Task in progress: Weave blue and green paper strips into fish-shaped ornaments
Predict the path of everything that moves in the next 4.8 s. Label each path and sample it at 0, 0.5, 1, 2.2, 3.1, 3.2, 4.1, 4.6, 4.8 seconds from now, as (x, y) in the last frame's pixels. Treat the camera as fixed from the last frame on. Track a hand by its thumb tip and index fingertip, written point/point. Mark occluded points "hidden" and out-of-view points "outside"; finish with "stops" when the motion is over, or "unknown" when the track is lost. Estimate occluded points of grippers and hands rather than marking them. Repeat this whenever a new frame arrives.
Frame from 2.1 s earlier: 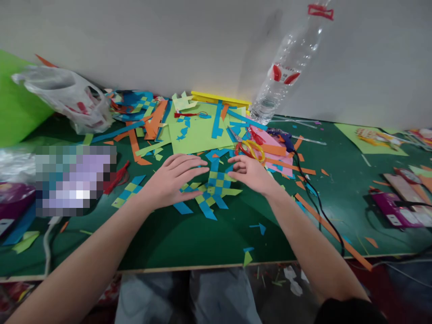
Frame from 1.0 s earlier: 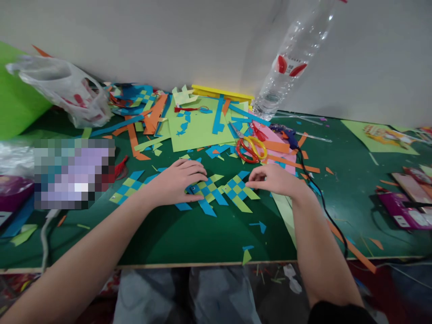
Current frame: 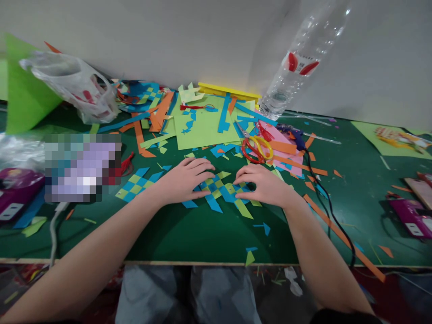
woven paper fish with green fins: (134, 185) (134, 185) (134, 185) (134, 185) (134, 185) (134, 185) (142, 186) stops
woven paper fish with green fins: (238, 193) (238, 193) (240, 191) (252, 197) (234, 193) (236, 193) (238, 197) (239, 200) hidden
left hand: (210, 191)/(213, 178) (211, 192)/(214, 178) (211, 191)/(214, 178) (210, 191)/(214, 178) (211, 192)/(214, 178) (212, 192)/(215, 176) (153, 166)/(158, 168) (155, 164)/(166, 163) (158, 164)/(166, 161)
right hand: (235, 196)/(234, 188) (235, 197)/(233, 188) (234, 205)/(233, 187) (246, 191)/(247, 189) (230, 187)/(231, 181) (232, 182)/(231, 175) (213, 193)/(207, 193) (214, 197)/(206, 185) (210, 211)/(200, 187)

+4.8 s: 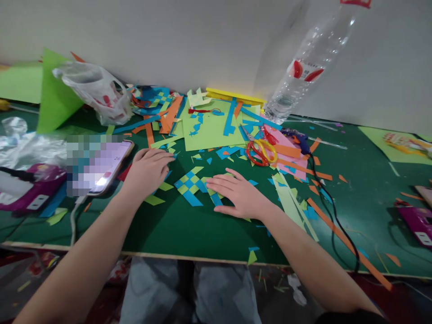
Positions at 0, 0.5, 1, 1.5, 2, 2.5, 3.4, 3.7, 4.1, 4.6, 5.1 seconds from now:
woven paper fish with green fins: (154, 184) (156, 186) (161, 183) (162, 182) (162, 181) (161, 181) (165, 185) (165, 185) (167, 184) stops
left hand: (167, 164)/(175, 162) (183, 167)/(185, 156) (189, 164)/(191, 153) (183, 166)/(191, 157) (181, 159)/(189, 152) (177, 164)/(185, 158) (183, 164)/(190, 156) (180, 168)/(188, 156) (182, 167)/(190, 156) (190, 176)/(193, 159) (191, 176)/(194, 159)
right hand: (214, 210)/(205, 187) (212, 223)/(200, 193) (214, 221)/(202, 188) (219, 207)/(209, 181) (220, 207)/(211, 185) (216, 209)/(207, 186) (216, 208)/(206, 184) (216, 211)/(207, 187) (216, 212)/(206, 186) (221, 202)/(216, 185) (220, 200)/(218, 182)

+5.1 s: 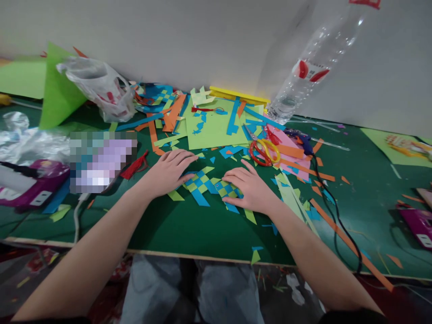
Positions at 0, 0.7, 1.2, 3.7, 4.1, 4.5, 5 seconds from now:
woven paper fish with blue and green fins: (200, 183) (209, 184) (211, 183) (216, 178) stops
woven paper fish with blue and green fins: (228, 189) (236, 189) (238, 187) hidden hidden (241, 184) (241, 184)
woven paper fish with green fins: (248, 202) (258, 202) (259, 200) hidden hidden (261, 195) (261, 195)
left hand: (194, 174)/(198, 158) (185, 167)/(189, 153) (193, 178)/(195, 157) unknown
right hand: (224, 199)/(221, 182) (220, 204)/(213, 184) (218, 205)/(210, 181) (226, 191)/(220, 178) (228, 186)/(223, 177) (269, 154)/(264, 152) (311, 136)/(310, 135)

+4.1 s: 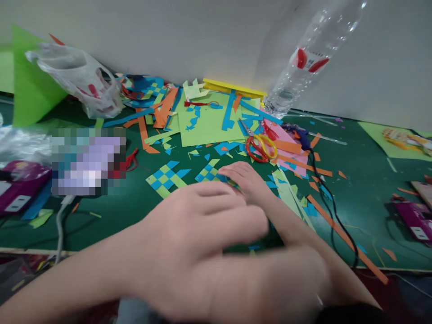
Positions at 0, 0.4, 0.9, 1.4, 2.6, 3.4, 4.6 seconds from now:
dark blue hot glue gun: (300, 134) (300, 134) (300, 134) hidden (299, 144) (324, 149) (326, 150)
right hand: (224, 185)/(218, 174) (266, 150)/(261, 148) (310, 130)/(309, 129) unknown

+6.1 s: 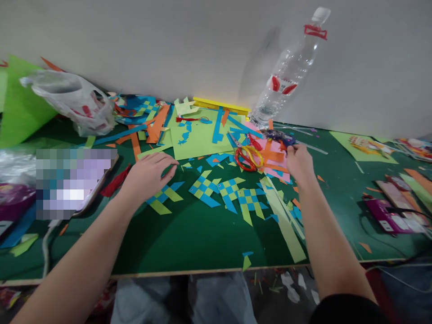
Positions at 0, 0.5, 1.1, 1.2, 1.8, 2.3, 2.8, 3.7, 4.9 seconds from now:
dark blue hot glue gun: (283, 140) (255, 123) (217, 157) (213, 159) (195, 168) (194, 170) (192, 171) stops
left hand: (175, 168)/(176, 166) (180, 170)/(181, 172) (151, 163)/(149, 166) (146, 164)/(145, 168) (140, 166)/(140, 168) (143, 165)/(142, 166) (146, 168)/(144, 167) (151, 171)/(153, 167) (155, 173)/(155, 172)
right hand: (290, 148)/(289, 148) (264, 132)/(261, 135) (220, 170)/(232, 156) (218, 173)/(227, 158) (208, 181)/(210, 163) (210, 181)/(210, 164) (210, 181)/(209, 166) stops

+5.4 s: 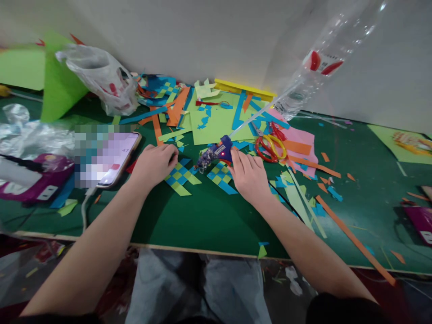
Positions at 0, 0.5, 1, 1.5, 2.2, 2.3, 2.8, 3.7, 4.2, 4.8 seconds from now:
woven paper fish with blue and green fins: (222, 176) (222, 176) (222, 176) (222, 176) (222, 176) (222, 176) (222, 176) (218, 170) (221, 176) (212, 175)
dark blue hot glue gun: (217, 154) (243, 139) (327, 132) (323, 149) stops
right hand: (232, 166)/(230, 149) (244, 158)/(257, 136) (313, 143)/(337, 140) (316, 154)/(331, 157) (293, 143)/(298, 133) (247, 164)/(247, 157) (236, 180)/(231, 170) (231, 176)/(228, 166) (234, 171)/(230, 166) (226, 173)/(227, 166)

